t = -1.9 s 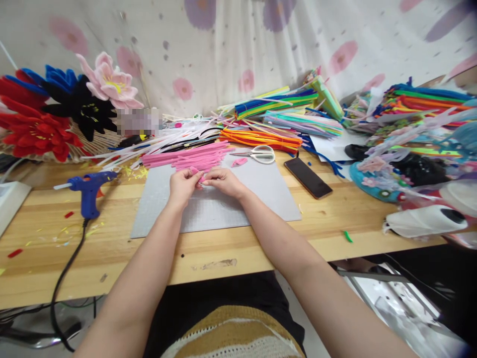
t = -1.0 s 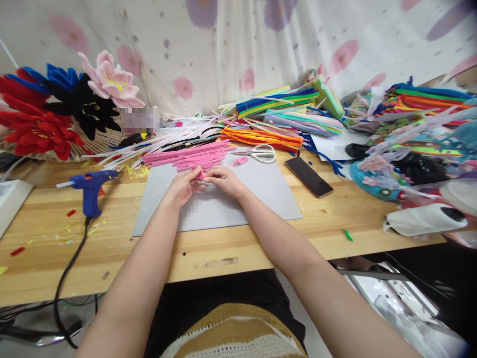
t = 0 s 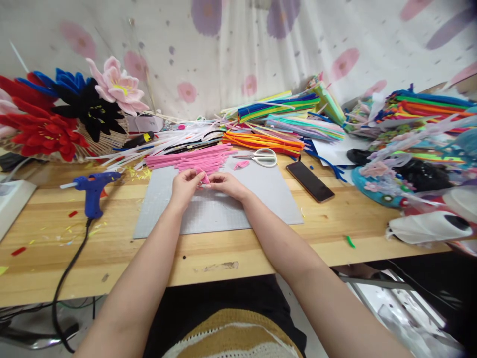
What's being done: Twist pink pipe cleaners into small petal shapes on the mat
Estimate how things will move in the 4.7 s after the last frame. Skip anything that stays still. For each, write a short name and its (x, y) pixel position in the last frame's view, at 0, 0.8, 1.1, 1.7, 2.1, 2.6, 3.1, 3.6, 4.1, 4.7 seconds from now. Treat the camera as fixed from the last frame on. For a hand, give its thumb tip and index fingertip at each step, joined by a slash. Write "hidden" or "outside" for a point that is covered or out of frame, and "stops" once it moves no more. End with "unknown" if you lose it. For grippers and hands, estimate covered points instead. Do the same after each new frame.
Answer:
pink pipe cleaner petal: (205, 179) (200, 178) (201, 181) (199, 179) (200, 176) (197, 173) (203, 171) (228, 171) (251, 161) (238, 162)
pink pipe cleaner petal: (242, 165) (242, 165) (242, 165) (242, 165) (242, 165) (242, 165) (242, 165) (242, 165) (240, 160) (228, 161)
left hand: (207, 172)/(203, 176) (212, 179)/(205, 176) (206, 177)/(201, 176) (208, 176)/(200, 174) (208, 173)/(197, 166) (209, 172)/(200, 163) (213, 168)/(205, 164) (222, 161)/(218, 164) (242, 168)/(241, 170) (239, 168)/(233, 171)
right hand: (205, 188)/(208, 187) (208, 183)/(207, 183) (206, 188)/(207, 190) (210, 177)/(212, 184) (212, 173)/(215, 179) (209, 175)/(212, 181) (212, 174)/(215, 180) (234, 177)/(233, 179) (252, 169)/(249, 169) (238, 176)/(232, 169)

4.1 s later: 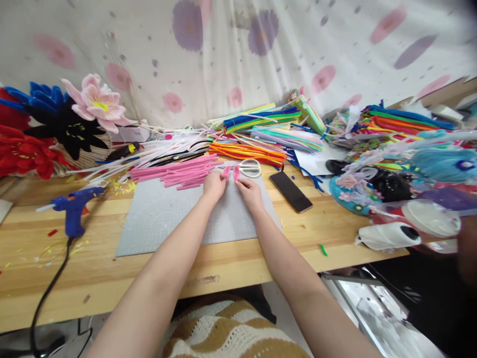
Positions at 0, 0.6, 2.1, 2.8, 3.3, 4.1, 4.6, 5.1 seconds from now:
pink pipe cleaner petal: (236, 173) (223, 175) (234, 177) stops
pink pipe cleaner petal: (226, 172) (213, 175) (228, 177) stops
left hand: (227, 180)/(227, 183) (223, 183)/(218, 185) (193, 202)/(194, 197) (184, 203)/(186, 198) (183, 203)/(186, 198) (185, 192)/(187, 184) (186, 188)/(189, 183) (183, 188)/(186, 181)
right hand: (236, 182)/(234, 181) (223, 190)/(217, 183) unknown

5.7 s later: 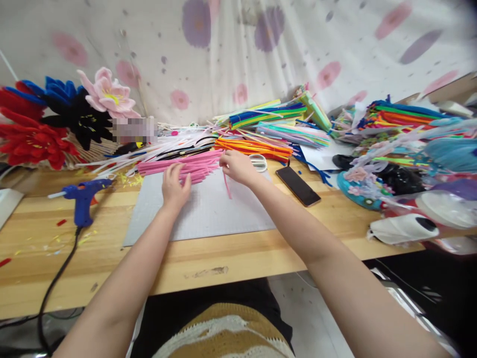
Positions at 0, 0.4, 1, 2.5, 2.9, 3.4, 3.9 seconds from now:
short pink pipe cleaner pieces: (227, 185) (206, 183) (188, 193) (203, 195) (203, 193) (204, 193) (208, 194)
left hand: (192, 175)/(189, 167) (205, 192)/(206, 193) (193, 183)/(197, 180) (209, 192)/(209, 192) (211, 193)/(210, 195) (211, 192)/(209, 186) (214, 198)/(209, 179)
right hand: (224, 164)/(220, 165) (216, 174)/(211, 173) (208, 180)/(207, 181) (200, 185)/(201, 190) (199, 185)/(200, 191) (202, 181)/(202, 187) (207, 181)/(205, 183)

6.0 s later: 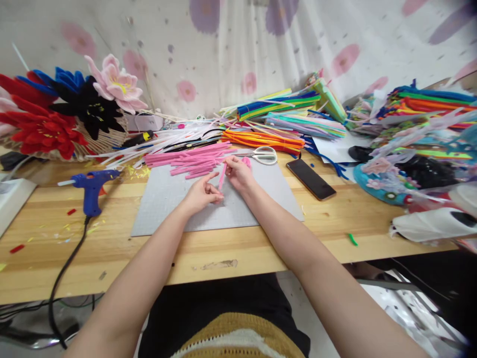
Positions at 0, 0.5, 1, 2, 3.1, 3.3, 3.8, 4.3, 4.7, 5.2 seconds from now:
short pink pipe cleaner pieces: (222, 178) (212, 183) (210, 187) (201, 191) (202, 187) (192, 186) (182, 182) (195, 191) (197, 184) (208, 189)
left hand: (225, 198)/(219, 174) (210, 179)/(211, 177) (221, 185)/(213, 185) (205, 173)/(200, 178) (203, 172)/(198, 176) (197, 171)/(191, 172) (187, 170)/(183, 171) (208, 182)/(203, 181) (204, 183)/(200, 177) (198, 180)/(196, 173)
right hand: (223, 158)/(228, 162) (208, 167)/(216, 173) (204, 171)/(214, 176) (199, 186)/(202, 185) (200, 181)/(203, 184) (209, 175)/(209, 175) (207, 166)/(203, 165) (207, 171)/(209, 170) (205, 183)/(205, 178) (204, 186)/(207, 187)

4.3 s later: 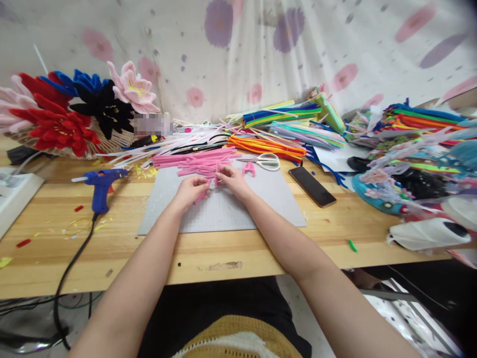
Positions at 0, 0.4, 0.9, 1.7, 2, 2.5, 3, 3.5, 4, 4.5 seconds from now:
short pink pipe cleaner pieces: (201, 193) (203, 186) (214, 191) (210, 189) (208, 191) (211, 189) (215, 188) stops
left hand: (215, 184)/(210, 183) (210, 185)/(206, 179) (204, 182)/(203, 175) (204, 181)/(205, 175) (205, 182)/(208, 181) (205, 174)/(203, 175) (208, 177)/(202, 168) (207, 179)/(202, 171) (203, 179)/(203, 172) (205, 181)/(209, 172)
right hand: (214, 174)/(216, 173) (211, 185)/(211, 180) (210, 188)/(213, 189) (211, 185)/(211, 187) (206, 190)/(210, 190) (209, 181)/(214, 182) (211, 177)/(216, 180) (212, 176)/(217, 178) (213, 184)/(217, 182) (214, 180)/(218, 180)

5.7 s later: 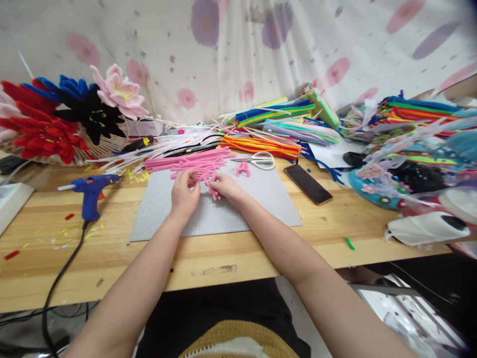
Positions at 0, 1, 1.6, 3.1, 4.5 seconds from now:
short pink pipe cleaner pieces: (213, 191) (207, 189) (207, 188) (186, 190) (186, 190)
long pink pipe cleaner: hidden hidden hidden (196, 177) (206, 178)
left hand: (196, 182)/(199, 173) (213, 188)/(207, 190) (213, 186)/(211, 189) (185, 175)/(179, 174) (208, 179)/(209, 179)
right hand: (207, 185)/(211, 184) (208, 178)/(212, 176) (206, 176)/(212, 176) (215, 168)/(213, 169) (218, 171)/(215, 166)

